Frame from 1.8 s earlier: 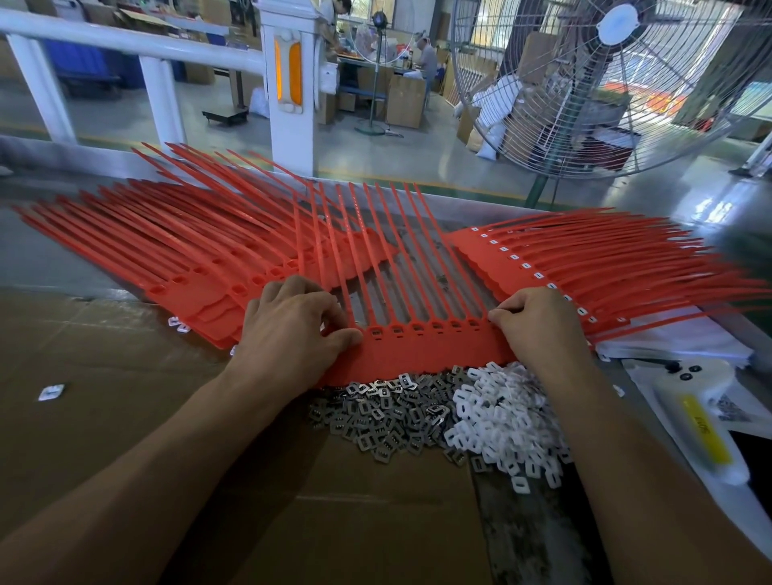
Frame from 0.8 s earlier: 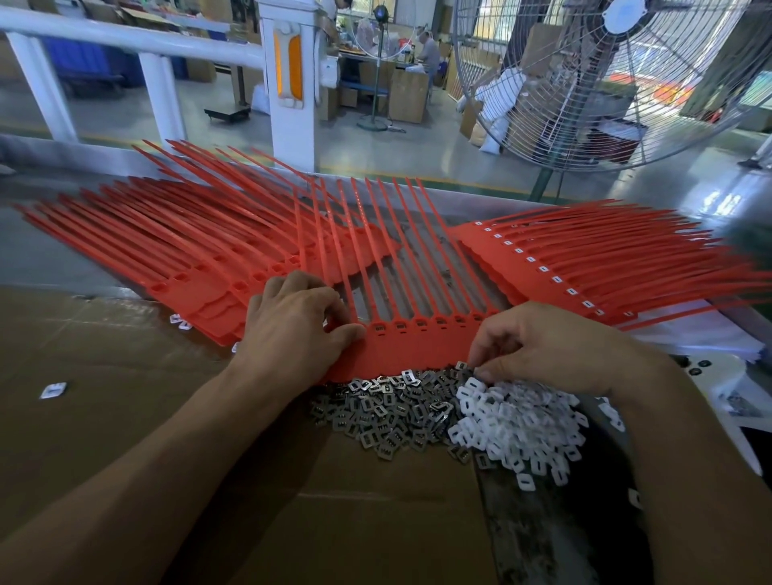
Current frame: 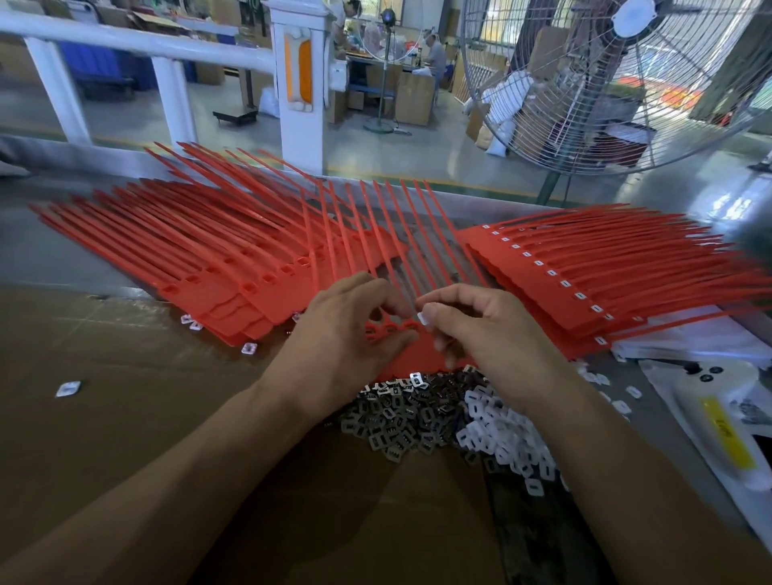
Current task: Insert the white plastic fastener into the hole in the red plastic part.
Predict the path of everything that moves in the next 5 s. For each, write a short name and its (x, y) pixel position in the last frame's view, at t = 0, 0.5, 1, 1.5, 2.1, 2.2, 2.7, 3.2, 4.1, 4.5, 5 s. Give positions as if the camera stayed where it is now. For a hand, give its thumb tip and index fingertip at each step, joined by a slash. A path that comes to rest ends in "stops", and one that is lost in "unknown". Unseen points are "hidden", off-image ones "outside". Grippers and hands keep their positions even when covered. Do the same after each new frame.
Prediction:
white plastic fastener: hidden hidden (376, 319) (331, 322) (324, 331) (324, 331) (325, 335) hidden hidden hidden hidden
white plastic fastener: hidden hidden hidden hidden hidden hidden hidden (335, 324) (344, 319) (346, 329) (347, 334)
left hand: (418, 337)/(408, 317) (413, 321)/(400, 319) (411, 320)/(407, 311) (331, 319)/(327, 314) (319, 303)/(318, 316) (324, 302)/(313, 320) (329, 316)/(314, 327) (344, 296)/(332, 307) (350, 314)/(341, 316) (355, 322)/(347, 314) (332, 319)/(358, 320)
right hand: (423, 310)/(415, 308) (414, 306)/(410, 317) (413, 305)/(405, 320) (419, 321)/(410, 320) (415, 329)/(407, 330) (416, 331)/(408, 331) (415, 332)/(406, 331) (416, 325)/(400, 312) (413, 323)/(408, 317) (413, 327)/(410, 321) (441, 327)/(440, 329)

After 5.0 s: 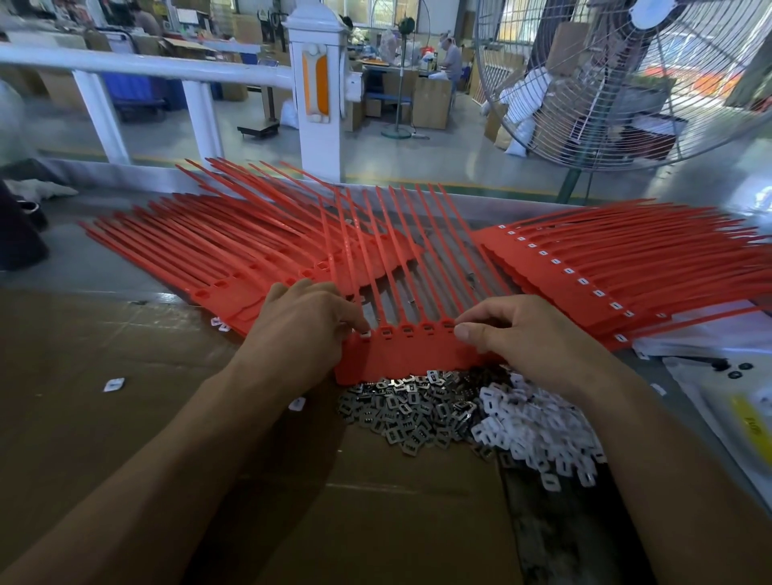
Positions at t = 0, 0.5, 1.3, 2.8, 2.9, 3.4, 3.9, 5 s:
white plastic fastener: hidden hidden (457, 355) (391, 323) (389, 327) stops
left hand: (351, 319)/(375, 320) (359, 330)/(382, 323) (382, 318)/(399, 315) (397, 319)/(387, 318) (394, 319)/(384, 320) (387, 328)/(392, 316) (389, 330)/(400, 317) (390, 334)/(393, 320)
right hand: (455, 326)/(454, 327) (480, 395)/(475, 370) (456, 355)/(459, 351) (450, 313)/(449, 312) (450, 316)/(449, 317) (454, 324)/(456, 328) (468, 369)/(462, 355) (456, 321)/(450, 309)

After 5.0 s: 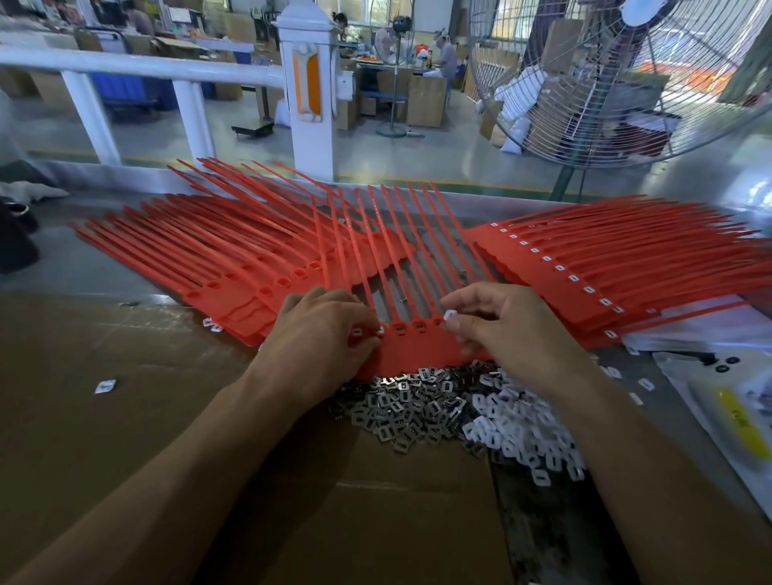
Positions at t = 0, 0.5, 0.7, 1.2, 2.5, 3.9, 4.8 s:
white plastic fastener: (450, 315) (409, 316) (405, 319) (401, 325) stops
right hand: (448, 319)/(441, 307) (414, 313)/(403, 312) (411, 315)/(398, 305) (402, 317)/(392, 312) (417, 333)/(394, 324) (482, 393)/(479, 375) (448, 320)/(436, 315)

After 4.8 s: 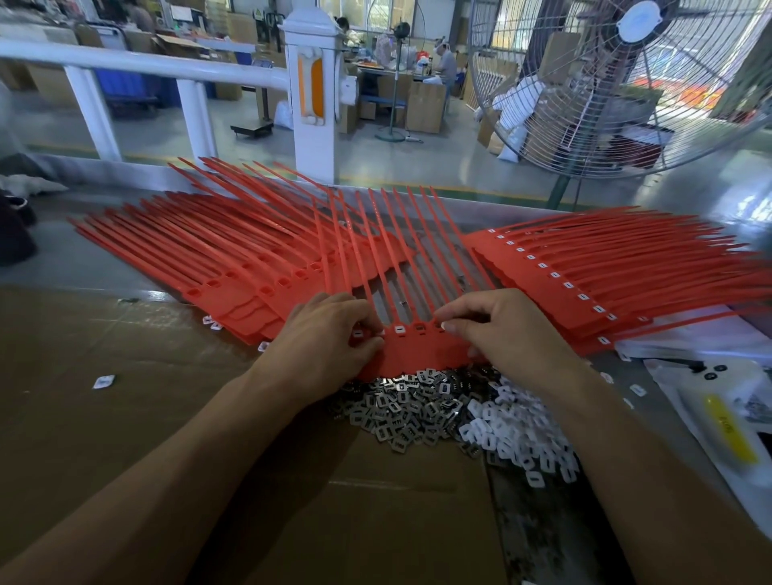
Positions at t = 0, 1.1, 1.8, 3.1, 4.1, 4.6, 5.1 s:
white plastic fastener: (443, 326) (421, 327) stops
white plastic fastener: hidden hidden hidden (491, 342) (437, 323) stops
right hand: (446, 323)/(434, 318) (435, 318)/(424, 301) (433, 325)/(412, 324) (486, 331)/(489, 340) (441, 314)/(435, 316) (449, 326)/(432, 318) (451, 327)/(432, 314)

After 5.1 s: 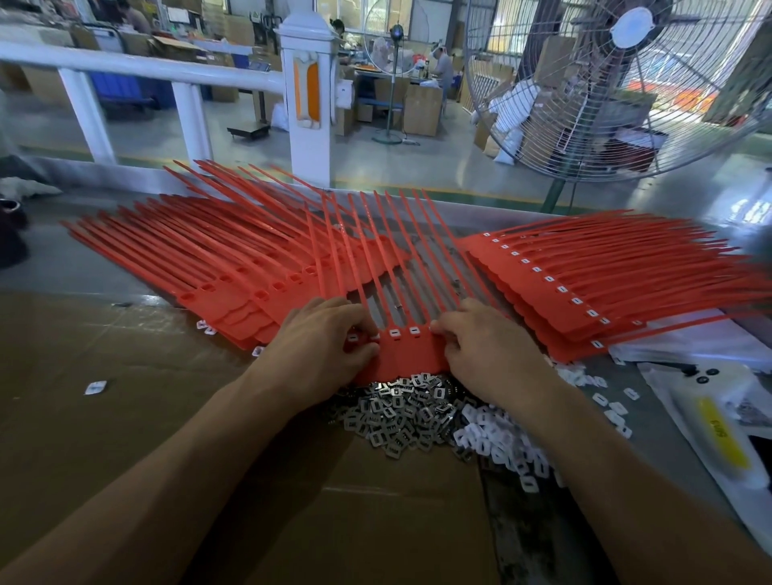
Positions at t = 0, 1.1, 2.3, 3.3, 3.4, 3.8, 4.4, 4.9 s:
right hand: (445, 331)/(427, 318) (489, 387)/(492, 379) (455, 316)/(448, 318) (451, 315)/(445, 317) (452, 315)/(444, 317) (458, 314)/(447, 312) (465, 325)/(445, 324) (498, 351)/(496, 353)

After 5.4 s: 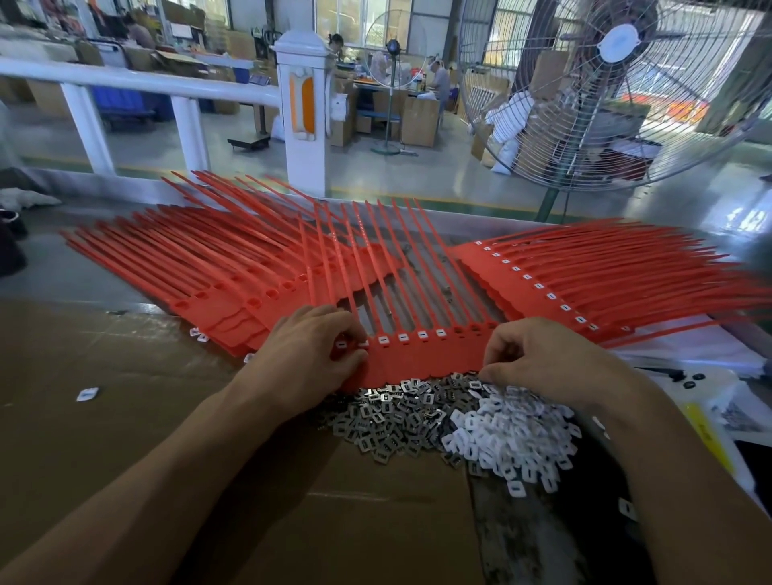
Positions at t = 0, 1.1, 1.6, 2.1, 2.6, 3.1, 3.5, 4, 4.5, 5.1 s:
white plastic fastener: hidden hidden hidden hidden hidden hidden hidden (486, 344) (471, 324) (466, 329)
right hand: (479, 377)/(482, 373) (454, 312)/(457, 320) (453, 322)/(456, 327) (468, 324)/(458, 327) (465, 332)/(449, 333) (482, 356)/(488, 358) (481, 370)/(490, 371) (484, 336)/(481, 337) (472, 318)/(470, 321) (468, 317)/(467, 326)

